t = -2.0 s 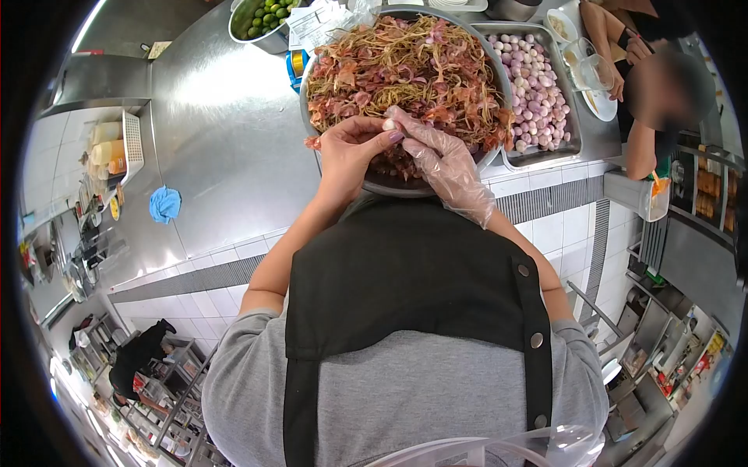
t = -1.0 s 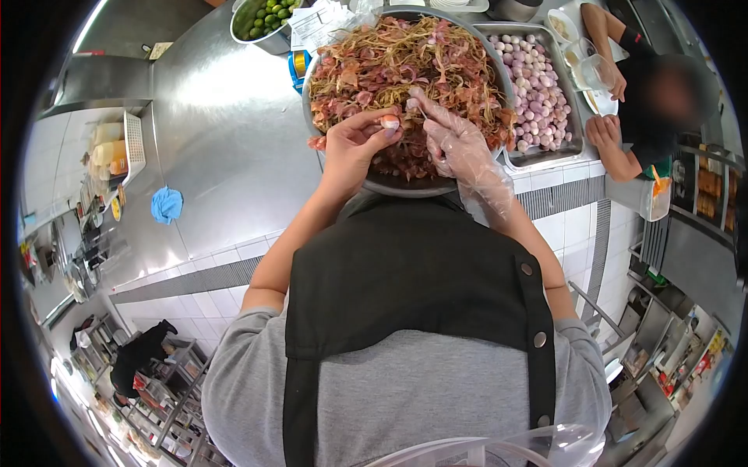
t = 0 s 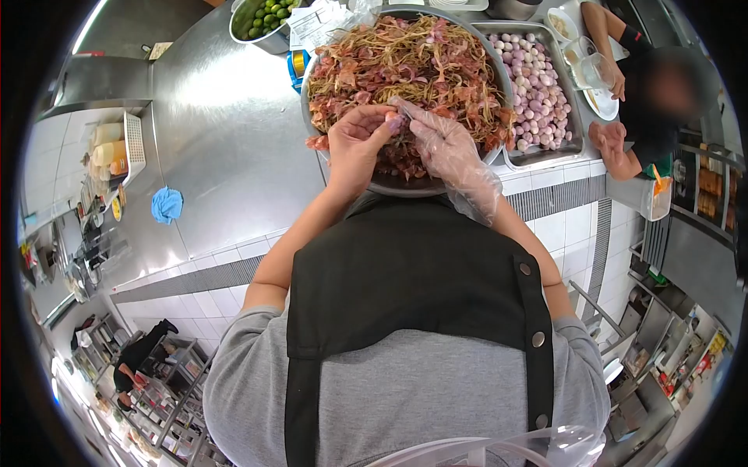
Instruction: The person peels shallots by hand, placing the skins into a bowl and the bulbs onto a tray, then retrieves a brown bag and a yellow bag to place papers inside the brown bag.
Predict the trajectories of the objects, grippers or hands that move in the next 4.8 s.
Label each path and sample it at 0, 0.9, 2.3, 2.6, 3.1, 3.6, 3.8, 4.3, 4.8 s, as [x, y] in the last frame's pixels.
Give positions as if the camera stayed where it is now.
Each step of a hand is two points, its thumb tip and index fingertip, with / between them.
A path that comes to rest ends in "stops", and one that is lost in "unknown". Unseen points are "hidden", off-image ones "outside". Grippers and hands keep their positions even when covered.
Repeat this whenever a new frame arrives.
small paring knife: [410, 120] [413, 123] [409, 126] [409, 122] [444, 103] [443, 110] [443, 113] [442, 118] [448, 115]
left hand: [394, 117]/[391, 107] [399, 121]/[394, 109] [389, 120]/[392, 108] [391, 123]/[390, 110] [389, 122]/[385, 92] [402, 153]/[406, 144] [413, 180]/[417, 170] [401, 113]/[410, 95] [409, 131]/[412, 90]
right hand: [412, 124]/[399, 105] [414, 126]/[397, 106] [412, 131]/[397, 105] [411, 126]/[398, 108] [445, 108]/[431, 78] [543, 96]/[546, 93] [534, 102]/[536, 92] [437, 127]/[440, 108] [431, 124]/[422, 113]

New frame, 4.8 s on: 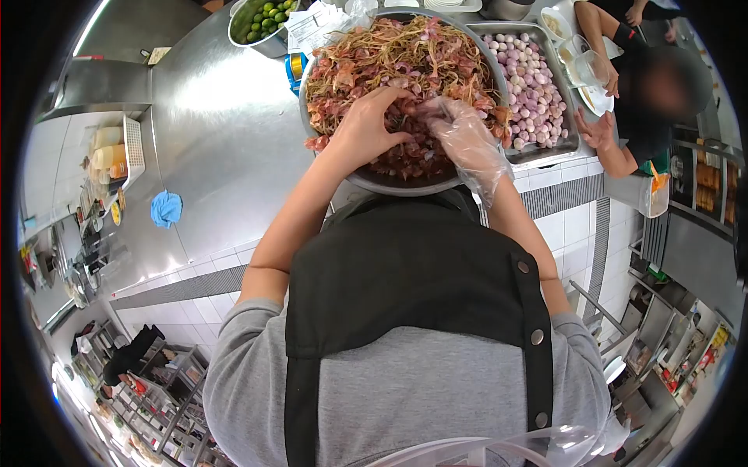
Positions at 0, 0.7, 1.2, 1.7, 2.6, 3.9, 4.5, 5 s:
small paring knife: [444, 114] [465, 132] [472, 128] [522, 119] [465, 107] [410, 115] [415, 125] [415, 128]
left hand: [407, 131]/[409, 91] [403, 100]/[395, 77] [423, 147]/[425, 142] [410, 159]/[411, 146] [408, 133]/[414, 100] [398, 110]/[393, 92] [395, 122]/[394, 105] [394, 125]/[397, 114]
right hand: [428, 124]/[419, 113] [461, 132]/[453, 122] [461, 127]/[457, 113] [499, 126]/[479, 105] [463, 116]/[459, 81] [415, 120]/[408, 85] [419, 132]/[405, 101] [418, 135]/[404, 116]

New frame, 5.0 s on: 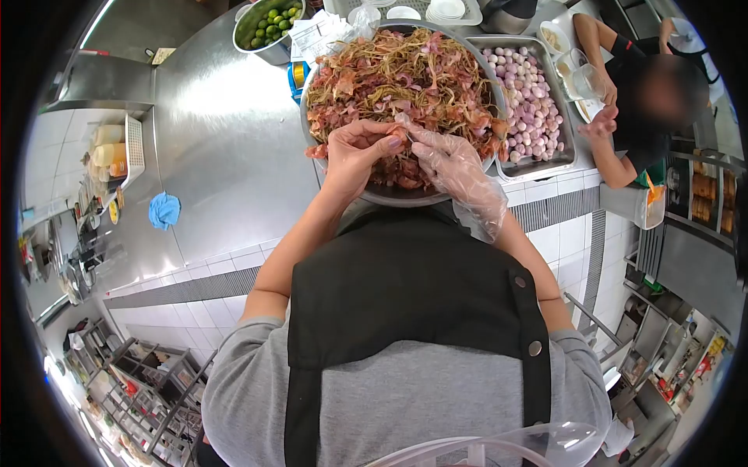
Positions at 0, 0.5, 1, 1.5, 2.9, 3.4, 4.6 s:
small paring knife: [413, 140] [416, 136] [407, 140] [413, 137] [407, 156] [410, 152] [419, 151]
left hand: [392, 136]/[395, 126] [400, 143]/[391, 116] [394, 133]/[394, 120] [397, 136]/[397, 122] [388, 150]/[388, 134] [398, 153]/[394, 138] [399, 151]/[396, 132]
right hand: [415, 147]/[402, 128] [420, 145]/[414, 119] [411, 151]/[405, 120] [416, 148]/[405, 129] [412, 163]/[402, 132] [411, 154]/[402, 137] [421, 158]/[412, 130]

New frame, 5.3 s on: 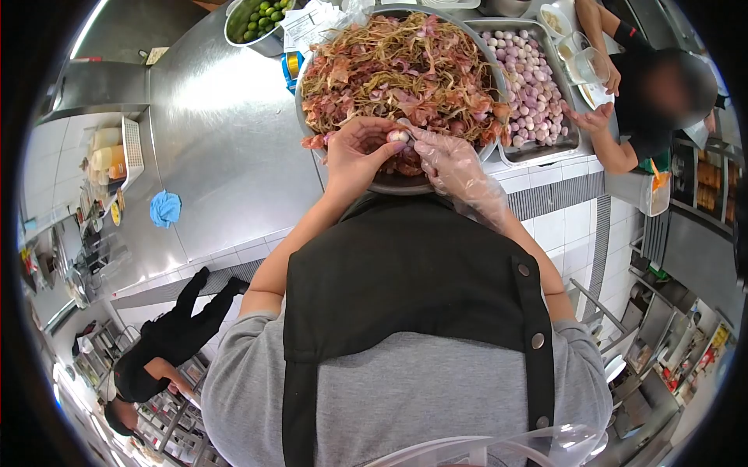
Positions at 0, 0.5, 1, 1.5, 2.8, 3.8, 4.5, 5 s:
small paring knife: [413, 138] [409, 134] [412, 134] [425, 126] [402, 140] [400, 142] [396, 139] [398, 146]
left hand: [400, 139]/[393, 122] [394, 136]/[390, 116] [397, 140]/[391, 121] [392, 132]/[386, 119] [392, 139]/[385, 128] [388, 134]/[386, 125] stops
right hand: [420, 143]/[406, 132] [413, 144]/[403, 114] [417, 139]/[402, 122] [426, 134]/[416, 104] [410, 146]/[394, 127] [407, 147]/[392, 124] [406, 147]/[390, 126] [404, 151]/[389, 132]

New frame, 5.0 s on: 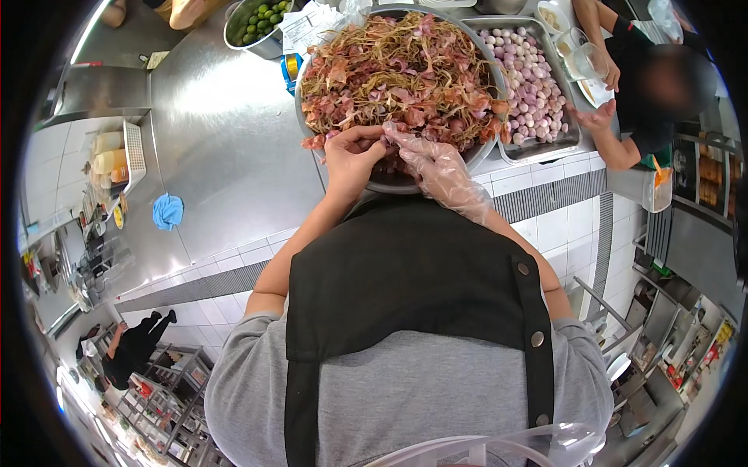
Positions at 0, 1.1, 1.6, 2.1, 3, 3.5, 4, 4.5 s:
small paring knife: [397, 145] [414, 136] [432, 119] [435, 119] [441, 119] [411, 128] stops
reddish shallot: [387, 142] [394, 140] [400, 134] [481, 110] hidden hidden hidden hidden
small pink shallot bulb: hidden hidden [413, 137] [409, 131] [401, 121] [396, 123] [400, 120] [401, 126]
left hand: [383, 138]/[386, 126] [390, 139]/[389, 132] [396, 130]/[397, 116] [472, 105]/[479, 81] [401, 123]/[396, 104] [403, 130]/[394, 109] [399, 127]/[393, 107] [402, 129]/[397, 117]
right hand: [403, 150]/[388, 131] [400, 142]/[398, 127] [418, 120]/[411, 122] [413, 142]/[411, 137] [414, 124]/[407, 106] [417, 138]/[404, 107] [414, 141]/[407, 106] [417, 135]/[404, 117]

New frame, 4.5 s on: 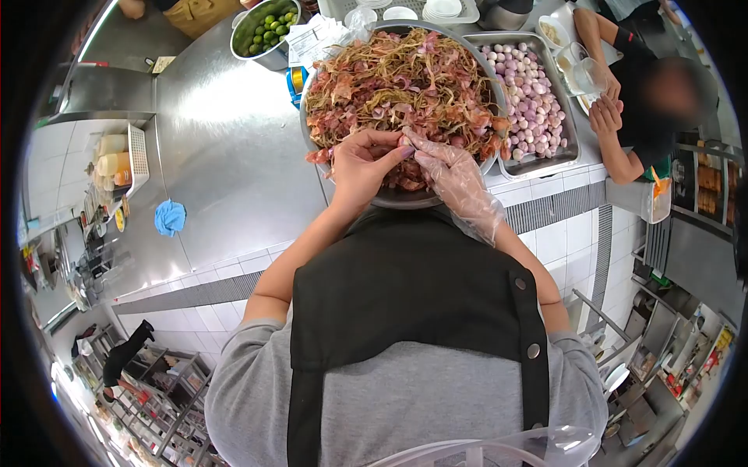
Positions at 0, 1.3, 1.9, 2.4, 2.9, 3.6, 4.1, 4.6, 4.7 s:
small pink shallot bulb: [404, 142] [389, 147] [392, 150] [392, 148] [394, 147] [392, 144] [391, 148] [396, 150] [396, 152]
left hand: [405, 146]/[400, 134] [390, 149]/[383, 137] [395, 153]/[388, 141] [393, 152]/[388, 138] [392, 148]/[390, 140] [395, 144]/[390, 139] [392, 149]/[387, 143] [395, 154]/[393, 135] [396, 156]/[393, 139]
right hand: [420, 152]/[407, 134] [407, 163]/[399, 129] [407, 159]/[393, 134] [412, 159]/[401, 128] [409, 159]/[395, 136] [407, 151]/[398, 135] [408, 152]/[396, 137] [414, 163]/[402, 134] [415, 163]/[401, 138]

